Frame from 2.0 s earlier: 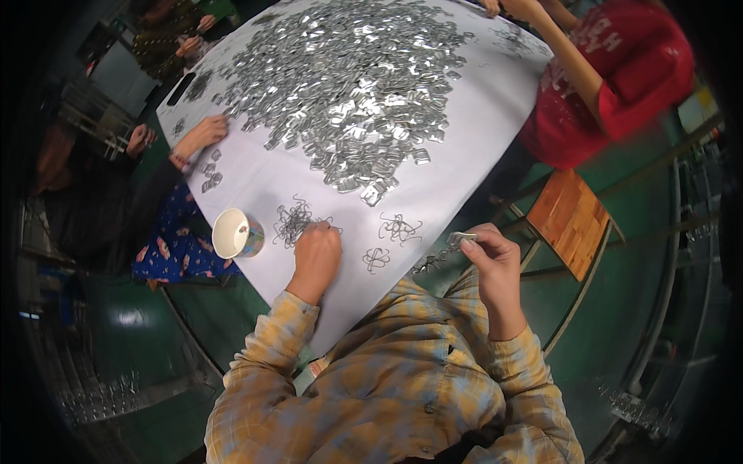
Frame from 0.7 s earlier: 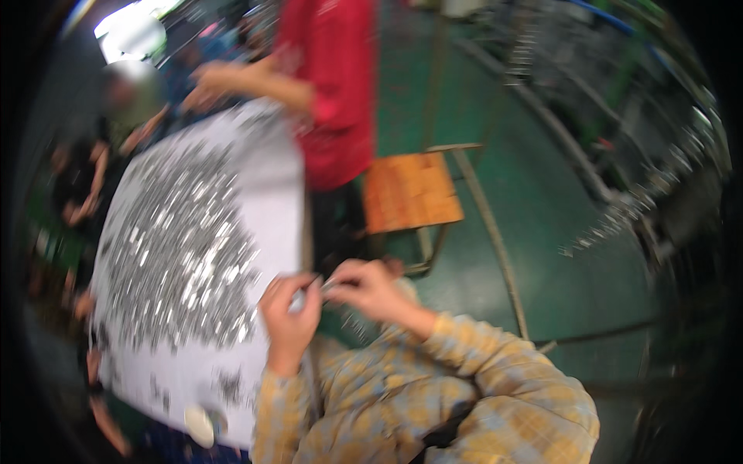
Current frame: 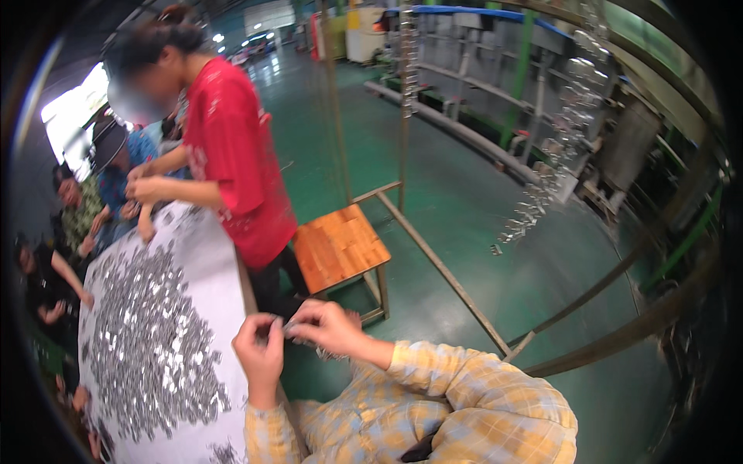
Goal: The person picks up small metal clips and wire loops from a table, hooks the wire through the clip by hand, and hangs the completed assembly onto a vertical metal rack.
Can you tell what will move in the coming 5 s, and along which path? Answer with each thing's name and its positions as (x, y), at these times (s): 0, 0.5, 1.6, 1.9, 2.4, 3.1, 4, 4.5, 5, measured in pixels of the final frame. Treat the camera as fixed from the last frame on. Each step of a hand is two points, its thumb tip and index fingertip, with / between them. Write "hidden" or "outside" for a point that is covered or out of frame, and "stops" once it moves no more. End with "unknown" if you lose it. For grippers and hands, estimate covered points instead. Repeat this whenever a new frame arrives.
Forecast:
long chain of metal clips and wire hooks: (306, 342) (331, 343) (333, 343) (332, 346) (333, 345) (328, 348) (404, 208) (520, 138) (520, 158)
left hand: (278, 321)/(274, 322) (286, 318)/(283, 319) (287, 331)/(290, 331) (280, 329)/(284, 323) (278, 332)/(279, 316) (283, 329)/(286, 319) (289, 324)/(283, 294) (297, 333)/(294, 306) (315, 340)/(315, 313)
right hand: (291, 331)/(291, 326) (303, 328)/(302, 325) (307, 331)/(304, 326) (307, 330)/(305, 327) (307, 333)/(303, 331) (304, 333)/(301, 334) (447, 99)/(433, 98) (551, 18)/(541, 16) outside

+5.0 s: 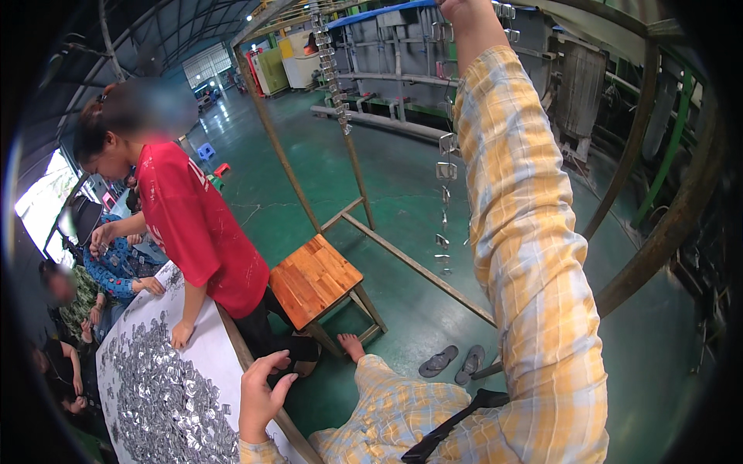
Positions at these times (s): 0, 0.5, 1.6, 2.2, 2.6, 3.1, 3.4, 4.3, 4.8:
long chain of metal clips and wire hooks: (446, 145) (439, 125) (484, 158) hidden hidden hidden hidden hidden hidden
left hand: (294, 377)/(285, 354) (300, 379)/(291, 356) (314, 400)/(307, 381) (339, 435)/(337, 431) outside outside outside (254, 462)/(250, 463) (254, 463)/outside
right hand: outside outside outside (310, 228)/(305, 222) (261, 413)/(256, 408) (263, 432)/(261, 425) (267, 453)/(252, 445) (264, 458)/(259, 454) (265, 456)/(259, 454)

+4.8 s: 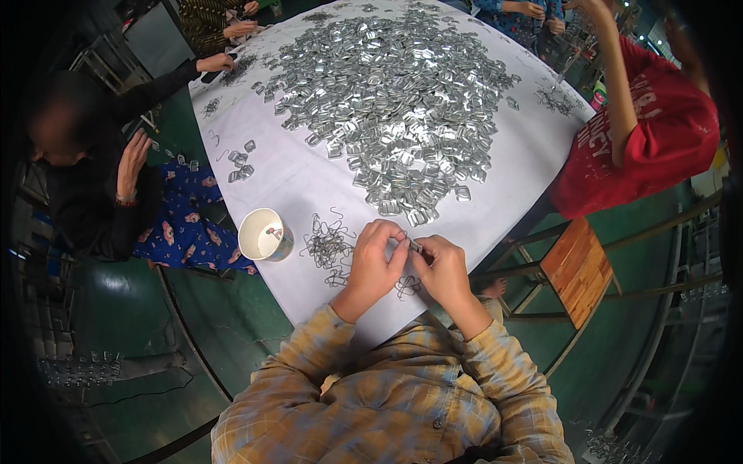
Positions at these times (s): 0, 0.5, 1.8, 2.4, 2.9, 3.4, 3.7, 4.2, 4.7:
short chain of metal clips and wire hooks: (413, 246) (405, 246) (425, 226) (421, 226) (419, 232) (415, 241) stops
left hand: (402, 242)/(398, 239) (397, 242)/(393, 240) (346, 220)/(348, 218) (391, 229)/(393, 224) (403, 234)/(403, 227) (403, 233)/(402, 228) (395, 228)/(395, 225) (402, 238)/(399, 237) (403, 247)/(398, 244)
right hand: (414, 255)/(415, 245) (421, 242)/(425, 232) (424, 237)/(431, 230) (424, 234)/(431, 227) (421, 241)/(425, 232) (419, 247)/(421, 239) (421, 248)/(422, 240) (421, 248)/(420, 240) (420, 251)/(416, 237)

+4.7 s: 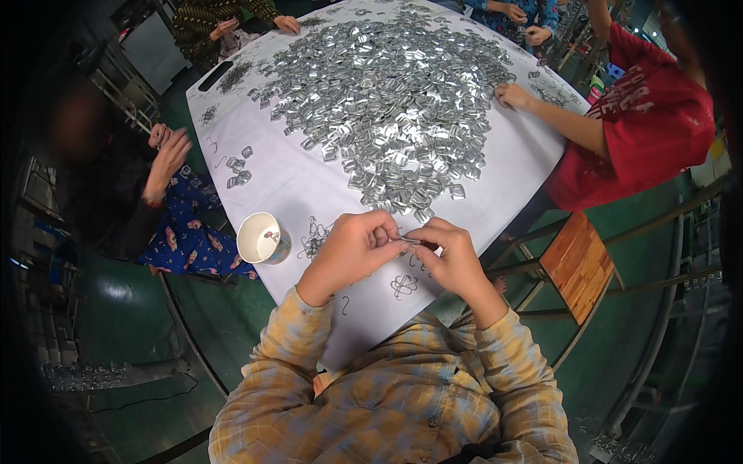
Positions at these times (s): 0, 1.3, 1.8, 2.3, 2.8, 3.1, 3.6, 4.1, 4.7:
short chain of metal clips and wire hooks: (409, 241) (429, 247) (427, 242) (431, 233) (445, 217) (434, 220) (424, 227) (413, 249) (417, 240)
square silver metal clip: (457, 191) (465, 189) (434, 212) (433, 222) (449, 209) (440, 215) (429, 221) (417, 248) (420, 236)
left hand: (397, 246)/(391, 244) (425, 236)/(424, 232) (423, 232)/(423, 227) (416, 237)/(416, 233) (329, 231)/(329, 231) (331, 228)/(330, 227) (372, 223)/(375, 215) (395, 244)/(402, 239) (398, 241)/(406, 232)
right hand: (414, 250)/(409, 236) (454, 195)/(467, 187) (442, 222)/(444, 211) (442, 230)/(444, 221) (458, 217)/(461, 209) (449, 223)/(451, 214) (437, 232)/(437, 220) (422, 254)/(425, 246) (421, 248)/(419, 229)

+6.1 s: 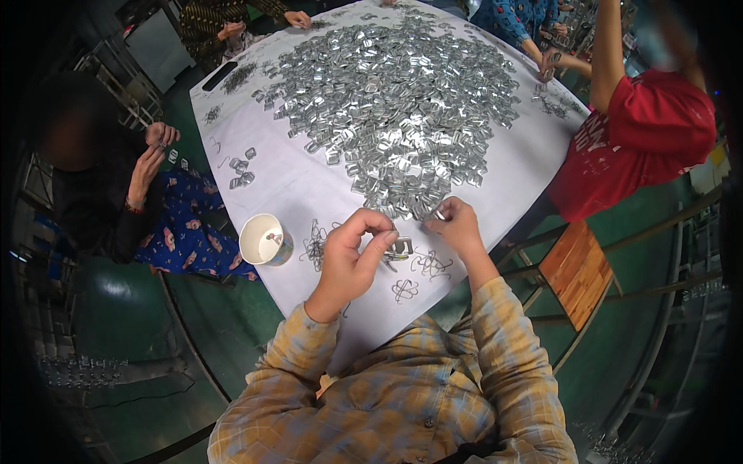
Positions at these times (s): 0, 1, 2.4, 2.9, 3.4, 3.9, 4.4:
short chain of metal clips and wire hooks: (398, 249) (463, 227) (419, 237) (387, 237) (461, 258) (531, 266) (517, 296)
left hand: (390, 235)/(389, 231) (345, 220)/(347, 219) (402, 224)/(402, 222) (375, 211)/(371, 208) (453, 244)/(454, 241) (511, 277)/(512, 270) (336, 248)/(336, 244)
right hand: (426, 223)/(437, 211) (476, 220)/(476, 206) (429, 236)/(427, 222) (418, 218)/(426, 206) (476, 218)/(471, 214) (531, 269)/(535, 256) (539, 296)/(541, 290)

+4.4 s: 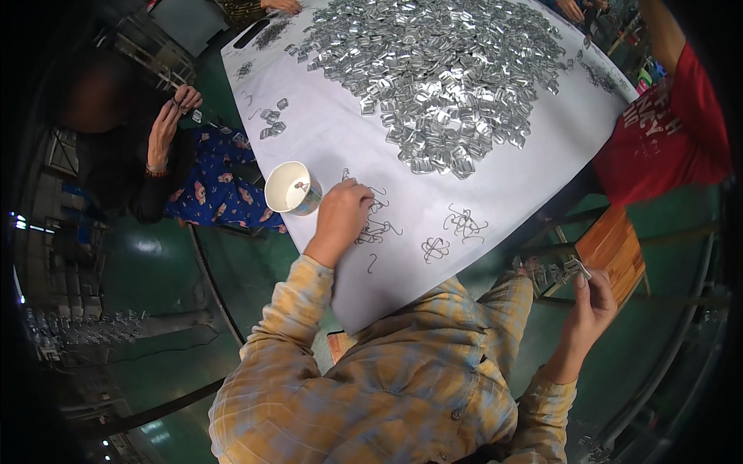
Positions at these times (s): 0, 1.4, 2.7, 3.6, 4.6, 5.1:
short chain of metal clips and wire hooks: (553, 273) (503, 274) (497, 295) (516, 265) (507, 268) (506, 270)
left hand: (368, 199)/(369, 195) (499, 261)/(502, 258) (493, 286)/(495, 283) (504, 271)/(505, 265) (482, 182)/(476, 146) (387, 202)/(370, 169)
right hand: (576, 278)/(579, 271) (507, 278)/(509, 271) (460, 178)/(465, 164) (517, 256)/(518, 256) (523, 265)/(526, 265) (527, 267)/(529, 270)

